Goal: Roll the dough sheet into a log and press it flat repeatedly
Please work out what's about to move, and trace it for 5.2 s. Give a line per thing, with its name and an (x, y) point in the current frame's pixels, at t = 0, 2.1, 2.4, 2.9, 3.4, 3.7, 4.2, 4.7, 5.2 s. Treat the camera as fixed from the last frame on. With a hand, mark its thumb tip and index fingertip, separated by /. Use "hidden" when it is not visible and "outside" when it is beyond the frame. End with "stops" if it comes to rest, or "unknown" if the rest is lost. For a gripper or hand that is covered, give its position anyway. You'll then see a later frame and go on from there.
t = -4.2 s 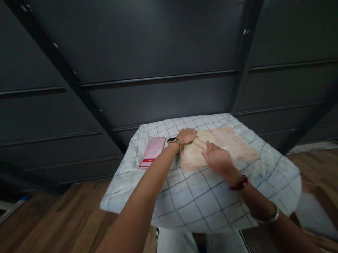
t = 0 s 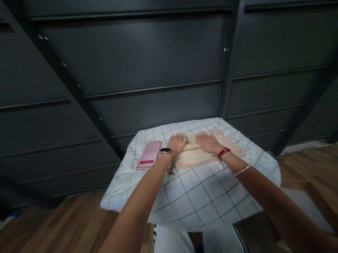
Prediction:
left hand: (186, 139)/(186, 139) (190, 145)/(191, 144) (187, 138)/(188, 137) (190, 148)/(193, 145) (190, 143)/(191, 142) (189, 148)/(190, 144) (189, 149)/(190, 144) (191, 147)/(191, 144) (190, 145)/(190, 142)
right hand: (196, 141)/(195, 137) (201, 151)/(198, 147) (198, 139)/(197, 135) (202, 153)/(197, 148) (200, 148)/(196, 145) (201, 151)/(196, 148) stops

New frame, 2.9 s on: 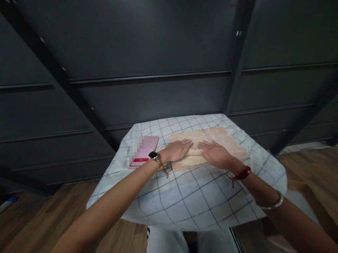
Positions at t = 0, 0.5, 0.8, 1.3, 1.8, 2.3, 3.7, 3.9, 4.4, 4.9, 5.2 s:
wooden rolling pin: (194, 152) (193, 149) (193, 152) (193, 153) (194, 152) (193, 151) (190, 154) (188, 158) (187, 160) (188, 156) (190, 155)
left hand: (189, 147)/(193, 144) (189, 142)/(191, 140) (188, 148)/(189, 142) (188, 149)/(189, 143) (190, 146)/(190, 142) (189, 144)/(190, 140) (187, 152)/(190, 144) (185, 157)/(189, 147) (184, 154)/(188, 147) (184, 148)/(186, 145) (184, 146)/(186, 143)
right hand: (203, 153)/(197, 148) (200, 148)/(195, 145) (201, 152)/(196, 148) (200, 153)/(196, 148) (200, 151)/(198, 148) (198, 150)/(197, 147) (199, 157)/(195, 153) (200, 161)/(193, 156) (199, 163)/(192, 157) (198, 158)/(197, 153) (199, 157)/(201, 155)

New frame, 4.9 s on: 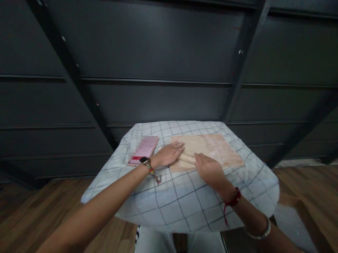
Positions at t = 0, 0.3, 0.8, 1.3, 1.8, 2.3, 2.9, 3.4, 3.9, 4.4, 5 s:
wooden rolling pin: (186, 158) (188, 157) (188, 157) (185, 149) (185, 154) (187, 154) (188, 155) (186, 157) (183, 154) (181, 153) (180, 151)
left hand: (183, 150)/(185, 148) (183, 149)/(185, 146) (182, 147)/(185, 144) (180, 147)/(180, 146) (178, 149)/(177, 143) (183, 155)/(182, 147) (183, 155)/(182, 149) (181, 157)/(180, 150) unknown
right hand: (196, 161)/(195, 156) (196, 160)/(198, 159) (196, 160)/(198, 158) (190, 147)/(190, 140) (190, 148)/(190, 150) (191, 149)/(188, 146) (190, 151)/(187, 149) (188, 154)/(185, 152) (183, 150)/(182, 149) unknown

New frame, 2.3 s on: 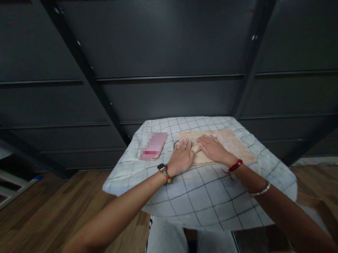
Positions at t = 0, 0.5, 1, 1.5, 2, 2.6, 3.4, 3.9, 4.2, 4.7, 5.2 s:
wooden rolling pin: (196, 149) (196, 150) (195, 152) (191, 149) (190, 148) (188, 147) (189, 141) (189, 143) (189, 146) (189, 149) (189, 143)
right hand: (199, 144)/(196, 141) (198, 146)/(196, 144) (197, 149)/(194, 147) (191, 145)/(190, 144) unknown

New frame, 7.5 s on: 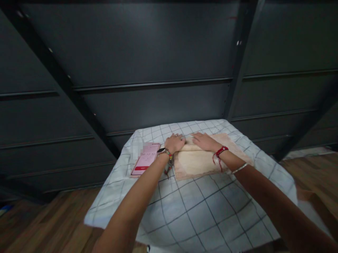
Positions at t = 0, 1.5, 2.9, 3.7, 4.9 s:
left hand: (185, 140)/(184, 140) (193, 151)/(189, 143) (188, 143)/(186, 142) (184, 135)/(184, 135) (188, 142)/(187, 139)
right hand: (193, 141)/(190, 137) (195, 146)/(193, 148) (195, 144)/(193, 141) (195, 134)/(194, 136) (195, 141)/(195, 140)

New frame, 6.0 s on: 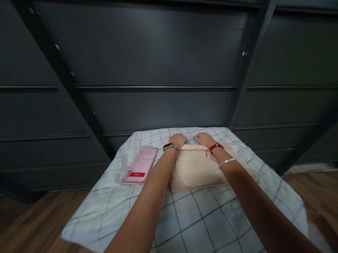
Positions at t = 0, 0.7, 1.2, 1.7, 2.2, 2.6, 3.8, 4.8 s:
wooden rolling pin: (192, 148) (192, 155) (192, 153) (192, 152) (192, 162) (190, 152) (192, 158) (191, 147)
right hand: (193, 141)/(194, 138) (196, 155)/(196, 153) (196, 147)/(196, 149) (195, 148)/(195, 149) (199, 168)/(195, 159) (193, 148)/(193, 147) (196, 157)/(193, 154) (195, 138)/(194, 138)

